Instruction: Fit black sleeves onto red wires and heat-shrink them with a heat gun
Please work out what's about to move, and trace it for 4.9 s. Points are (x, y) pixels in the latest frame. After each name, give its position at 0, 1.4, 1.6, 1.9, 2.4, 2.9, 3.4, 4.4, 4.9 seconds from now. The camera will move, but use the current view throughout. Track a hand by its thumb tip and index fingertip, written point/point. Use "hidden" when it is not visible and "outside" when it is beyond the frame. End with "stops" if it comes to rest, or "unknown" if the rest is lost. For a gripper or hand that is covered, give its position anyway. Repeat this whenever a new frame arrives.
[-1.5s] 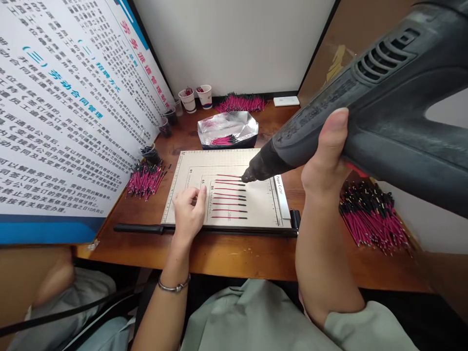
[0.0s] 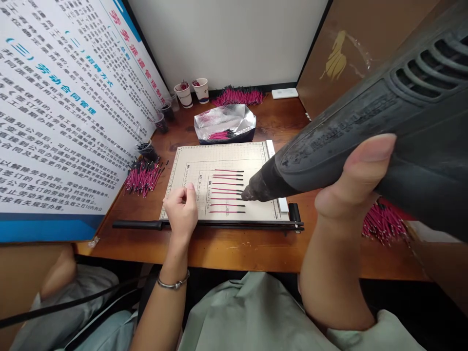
black heat gun: (395, 127) (387, 121) (388, 118) (385, 119) (384, 124) (385, 119) (382, 119) (392, 119) (380, 107)
left hand: (191, 185)/(185, 207) (185, 182)/(179, 205) (185, 184)/(179, 205) (186, 183)/(178, 207) (186, 184)/(175, 209) (187, 184)/(176, 209) (187, 183)/(176, 209) (225, 182)/(222, 166) (223, 188)/(219, 169)
right hand: (380, 135)/outside (392, 125)/(459, 20) (374, 123)/(439, 26) (384, 122)/outside (406, 142)/(319, 102) (383, 120)/(339, 64) (380, 128)/(407, 51) (380, 114)/(392, 68) (363, 110)/(377, 70)

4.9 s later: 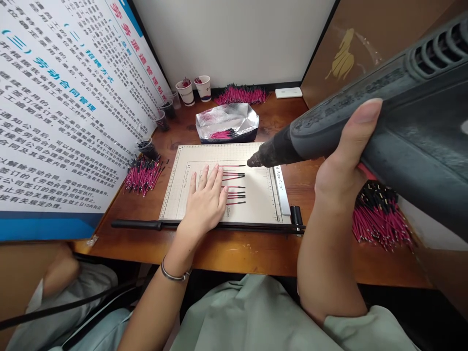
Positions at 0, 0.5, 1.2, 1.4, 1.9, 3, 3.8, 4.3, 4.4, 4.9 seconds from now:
black heat gun: (395, 102) (403, 103) (419, 122) (421, 126) (411, 120) (419, 118) (412, 106) (410, 105) (401, 105) (322, 134)
left hand: (224, 187)/(221, 168) (225, 186)/(221, 168) (222, 194)/(217, 173) (223, 201)/(217, 179) (226, 208)/(222, 186) (226, 178)/(223, 163) (221, 190)/(215, 172) (219, 223)/(223, 226) (236, 227)/(239, 233) (316, 208)/(313, 203)
right hand: (377, 105)/(392, 63) (401, 108)/(395, 60) (439, 134)/(436, 58) (435, 134)/(438, 65) (406, 125)/(421, 79) (428, 118)/(403, 80) (400, 108)/(374, 87) (400, 110)/(389, 78) (373, 109)/(367, 95) (363, 140)/(327, 139)

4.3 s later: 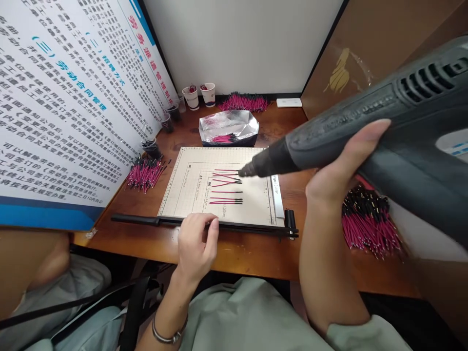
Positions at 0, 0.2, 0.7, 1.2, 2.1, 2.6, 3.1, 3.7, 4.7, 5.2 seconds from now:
black heat gun: (384, 119) (380, 119) (312, 142) (333, 128) (342, 138) (326, 154) stops
first bunch of sleeved red wires: (226, 187) (226, 187) (226, 187) (226, 187) (230, 194) (228, 200) (230, 199) (231, 165) (222, 138) hidden
left hand: (214, 221)/(219, 224) (230, 225)/(233, 232) (308, 212)/(306, 207) (303, 206)/(297, 211) (228, 181)/(227, 188) (229, 210)/(226, 199) (217, 201)/(220, 204) (218, 171)/(220, 178) (165, 164)/(150, 169) (160, 177)/(152, 173)
right hand: (375, 123)/(367, 95) (356, 121)/(353, 109) (350, 149)/(317, 146) (331, 157)/(309, 142) (333, 154)/(311, 157) (258, 210)/(272, 195) (256, 209)/(267, 194) (263, 207)/(275, 191) (259, 208)/(272, 191) (260, 208)/(272, 191)

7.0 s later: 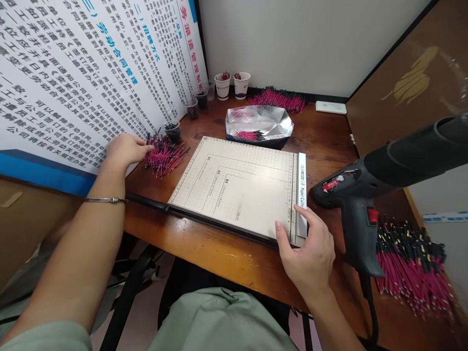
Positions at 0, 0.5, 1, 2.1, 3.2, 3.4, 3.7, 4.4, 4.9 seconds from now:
second bunch of sleeved red wires: (152, 142) (169, 138) (193, 131) (244, 186) stops
paper cutter board: (241, 188) (241, 188) (241, 188) (241, 188) (242, 187) (243, 186) (256, 195) stops
right hand: (279, 221)/(295, 207) (279, 221)/(294, 206) (279, 221)/(293, 207) (276, 216)/(290, 206) (293, 214)/(304, 206) (296, 215)/(305, 206) (311, 226)/(323, 220) stops

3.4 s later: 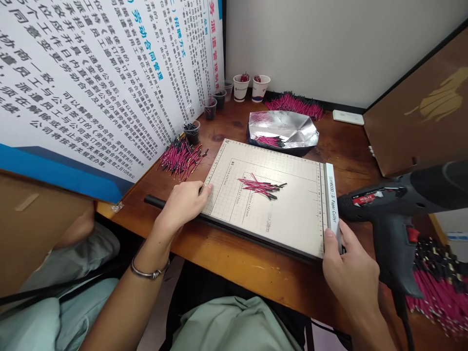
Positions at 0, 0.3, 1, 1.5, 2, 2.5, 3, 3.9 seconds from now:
paper cutter board: (268, 195) (283, 205) (280, 206) (278, 205) (277, 205) (275, 204) (275, 206) (260, 214)
left hand: (211, 184)/(204, 200) (222, 190)/(214, 206) (206, 178)/(203, 178) (201, 168)/(195, 168) (219, 166)/(219, 165) (221, 167)/(217, 168) (211, 152)/(209, 152) (219, 99)/(212, 94)
right hand: (331, 230)/(332, 219) (346, 243)/(351, 235) (349, 246)/(352, 235) (348, 246)/(349, 234) (345, 244)/(340, 240) (347, 244)/(342, 239) (349, 243)/(342, 238) (337, 244)/(329, 237)

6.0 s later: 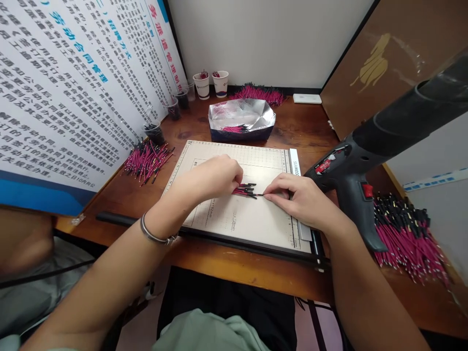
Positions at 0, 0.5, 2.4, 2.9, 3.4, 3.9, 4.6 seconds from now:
red wire with black sleeve: (247, 185) (249, 175) hidden hidden hidden hidden hidden
left hand: (230, 183)/(235, 191) (234, 181)/(232, 187) (150, 139)/(140, 139) unknown

